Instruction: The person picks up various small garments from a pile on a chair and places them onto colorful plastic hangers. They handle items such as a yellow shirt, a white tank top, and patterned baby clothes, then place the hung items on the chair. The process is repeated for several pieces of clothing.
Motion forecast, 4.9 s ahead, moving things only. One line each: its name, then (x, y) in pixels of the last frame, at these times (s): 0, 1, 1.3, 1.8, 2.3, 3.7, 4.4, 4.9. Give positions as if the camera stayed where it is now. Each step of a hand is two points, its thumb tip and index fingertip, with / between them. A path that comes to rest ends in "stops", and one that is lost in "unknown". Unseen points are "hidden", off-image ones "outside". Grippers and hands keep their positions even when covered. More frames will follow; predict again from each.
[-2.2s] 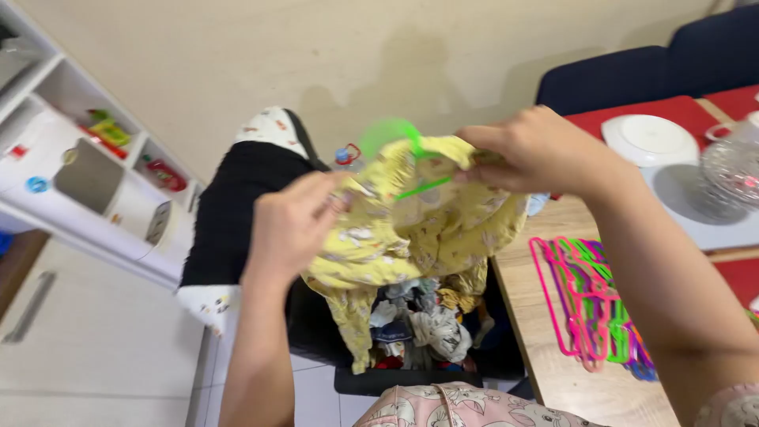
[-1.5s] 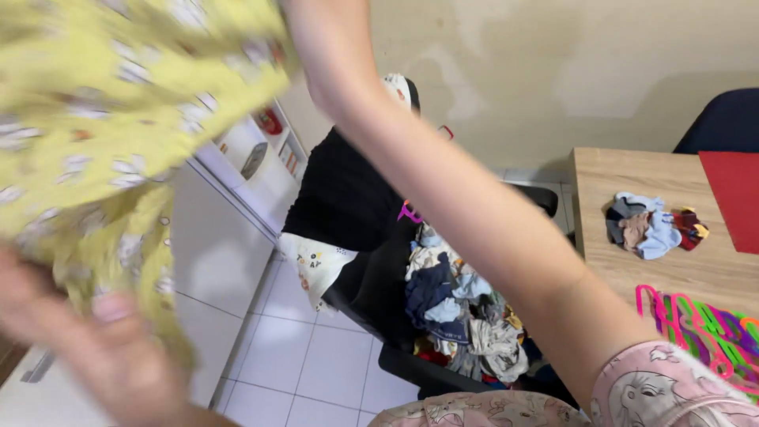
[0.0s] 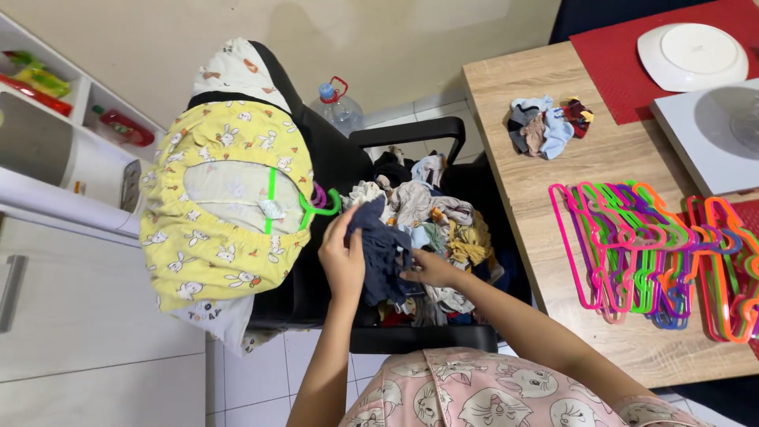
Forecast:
navy blue underwear: (382, 255) (525, 250) (517, 249) (460, 274) (447, 260) (410, 258) (428, 205) (273, 323)
hot pink plastic hanger: (578, 246) (578, 246) (578, 246) (577, 254) (594, 247) (510, 242) (419, 169) (136, 287)
left hand: (357, 228)/(352, 204) (561, 267)/(525, 196) (495, 211)/(510, 185) (467, 222)/(456, 214) (449, 197)/(441, 192) (458, 225)/(488, 201) (359, 217)/(373, 196) (101, 396)/(71, 402)
right hand: (403, 274)/(401, 259) (517, 193)/(489, 193) (552, 206)/(554, 211) (581, 262)/(607, 264) (621, 260)/(626, 252) (475, 230)/(467, 222) (565, 239)/(578, 197) (163, 303)/(139, 272)

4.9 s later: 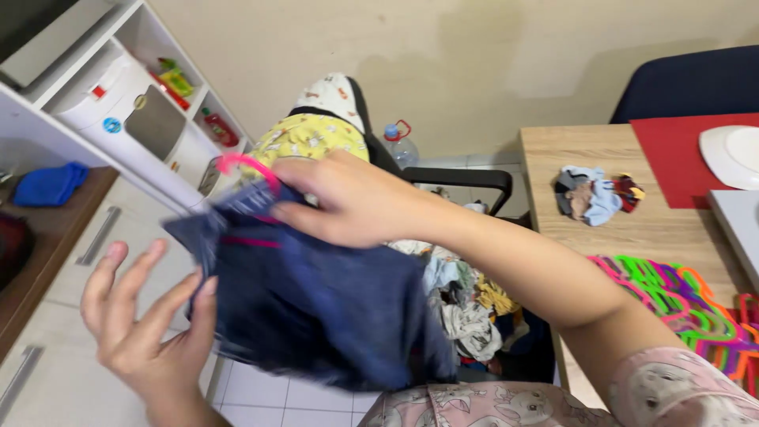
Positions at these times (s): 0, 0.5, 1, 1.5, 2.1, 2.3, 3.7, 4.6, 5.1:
navy blue underwear: (314, 297) (211, 134) (298, 164) stops
hot pink plastic hanger: (249, 213) (289, 77) (351, 157) stops
mustard yellow shirt: (496, 297) (496, 297) (496, 297) (496, 297) (495, 281) (489, 265) (555, 262) (509, 299) (482, 280)
pink plastic hanger: (630, 308) (630, 308) (630, 308) (630, 308) (630, 308) (630, 308) hidden (624, 316) (589, 292)
left hand: (208, 281)/(194, 275) (223, 254)/(185, 223) (433, 270)/(438, 259) (471, 322)/(482, 313) (504, 280)/(501, 277) (488, 236)/(492, 234) (564, 252)/(577, 219) (564, 266)/(565, 260) (499, 251)/(517, 242)
right hand: (282, 216)/(271, 192) (310, 107)/(315, 92) (520, 288)/(521, 278) (550, 338)/(548, 331) (568, 359)/(565, 353) (553, 325)/(554, 319) (608, 236)/(606, 225) (650, 346)/(671, 351) (648, 338)/(648, 325)

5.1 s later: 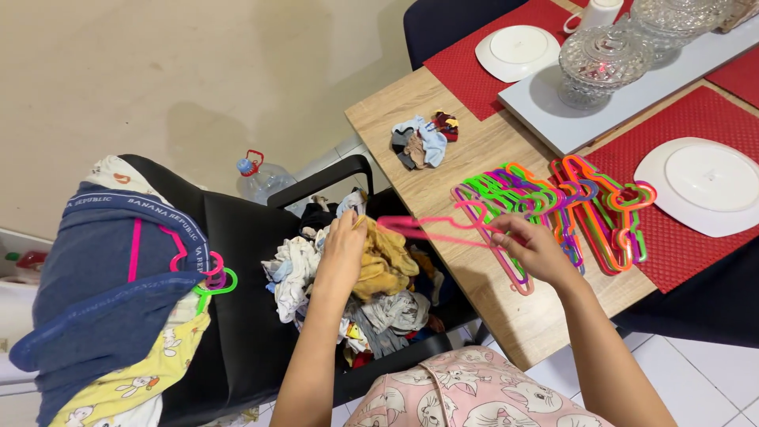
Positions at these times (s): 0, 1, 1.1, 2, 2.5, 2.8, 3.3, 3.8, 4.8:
mustard yellow shirt: (382, 261) (387, 286) (384, 286) (377, 247) (354, 288) (324, 319) outside (108, 276) (113, 261)
pink plastic hanger: (445, 228) (431, 206) (429, 206) (370, 212) (371, 238) (315, 283) outside (201, 229) (185, 240)
left hand: (357, 241)/(366, 225) (381, 230)/(378, 219) (378, 231)/(376, 222) (334, 252)/(333, 227) (308, 274)/(304, 250) (281, 328)/(271, 313) outside (188, 337)/(148, 321) (312, 226)/(308, 228)
right hand: (495, 238)/(492, 227) (449, 226)/(454, 224) (417, 263)/(410, 254) (433, 239)/(427, 218) (402, 194)/(398, 198) (328, 246)/(326, 240) outside (244, 238)/(240, 245) (436, 279)/(430, 274)

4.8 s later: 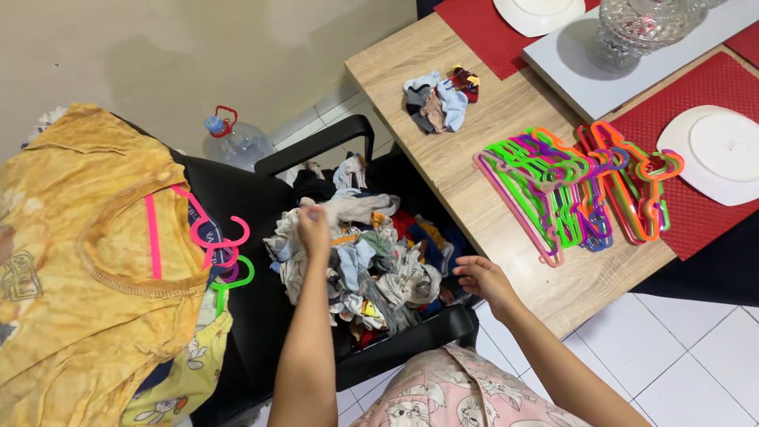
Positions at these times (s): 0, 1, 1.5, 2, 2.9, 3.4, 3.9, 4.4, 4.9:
white tank top: (353, 209) (427, 288) (445, 235) (488, 240) (453, 279) (447, 271) (458, 267) (431, 253) (444, 262)
peach plastic hanger: (522, 204) hidden hidden hidden (530, 209) (514, 226) (508, 215) (527, 183) (445, 220)
left hand: (322, 208)/(316, 209) (405, 330)/(390, 287) (417, 206)/(415, 189) (478, 241)/(473, 207) (444, 246)/(439, 237) (446, 245)/(452, 220) (463, 239)/(459, 229) (459, 243)/(453, 233) (391, 276)/(390, 265)
right hand: (466, 267)/(458, 262) (481, 194)/(472, 179) (520, 191)/(492, 157) (524, 202)/(525, 194) (555, 212)/(561, 211) (557, 224)/(552, 217) (544, 208)/(541, 198) (444, 235)/(434, 232) (545, 190)/(527, 170)

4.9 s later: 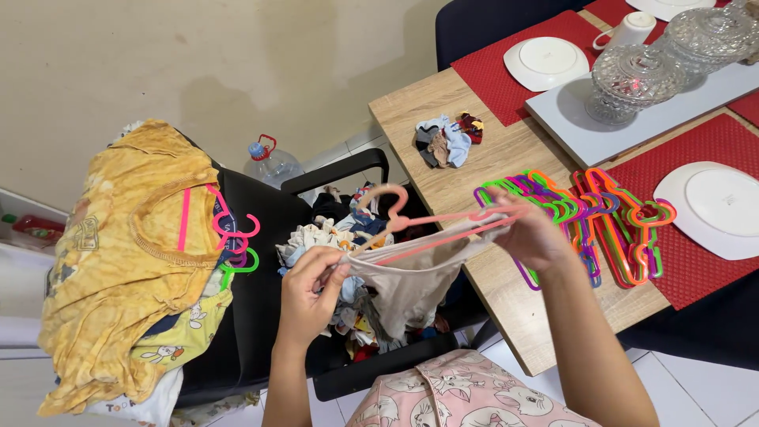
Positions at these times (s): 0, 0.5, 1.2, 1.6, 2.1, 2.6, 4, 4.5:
white tank top: (415, 273) (436, 259) (388, 303) outside (80, 247) (127, 224) stops
peach plastic hanger: (415, 231) (437, 238) (344, 289) outside (227, 207) (218, 215) stops
small white tank top: hidden hidden hidden hidden hidden (309, 239) (404, 248) (443, 250)
left hand: (346, 265)/(348, 257) (354, 268)/(358, 255) (296, 323)/(298, 287) outside (143, 363)/(64, 345) (316, 267)/(314, 253) (392, 252)/(392, 252) (392, 208)/(395, 207)
right hand: (501, 209)/(490, 192) (513, 212)/(512, 174) (401, 273)/(391, 263) outside (252, 202)/(257, 209) (422, 265)/(420, 264) (409, 216)/(405, 208) (487, 231)/(493, 237)

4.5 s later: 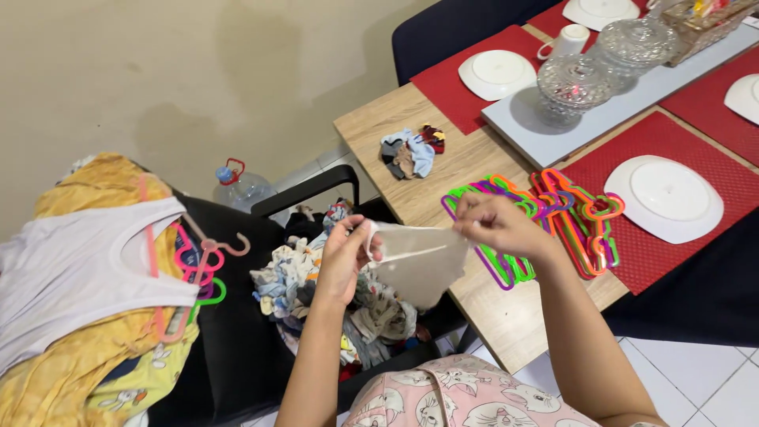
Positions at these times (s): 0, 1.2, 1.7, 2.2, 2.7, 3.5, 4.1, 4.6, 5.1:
small white tank top: (415, 261) (415, 262) (419, 276) (393, 274) (375, 292) (403, 231) (316, 293) outside (74, 251)
purple plastic hanger: (480, 243) (478, 237) (446, 234) (421, 216) (413, 209) (387, 221) (310, 265) outside (158, 232)
left hand: (362, 224)/(365, 222) (417, 247)/(417, 219) (408, 253)/(406, 241) (397, 243)/(392, 236) (373, 246)/(376, 243) (341, 266)/(341, 264) (270, 314)/(272, 307) outside (270, 288)/(265, 276)
right hand: (454, 239)/(460, 243) (508, 232)/(506, 226) (489, 223)/(487, 222) (448, 198)/(449, 184) (379, 252)/(375, 254) (449, 173)/(454, 154) (339, 253)/(327, 243) outside (282, 245)/(286, 250)

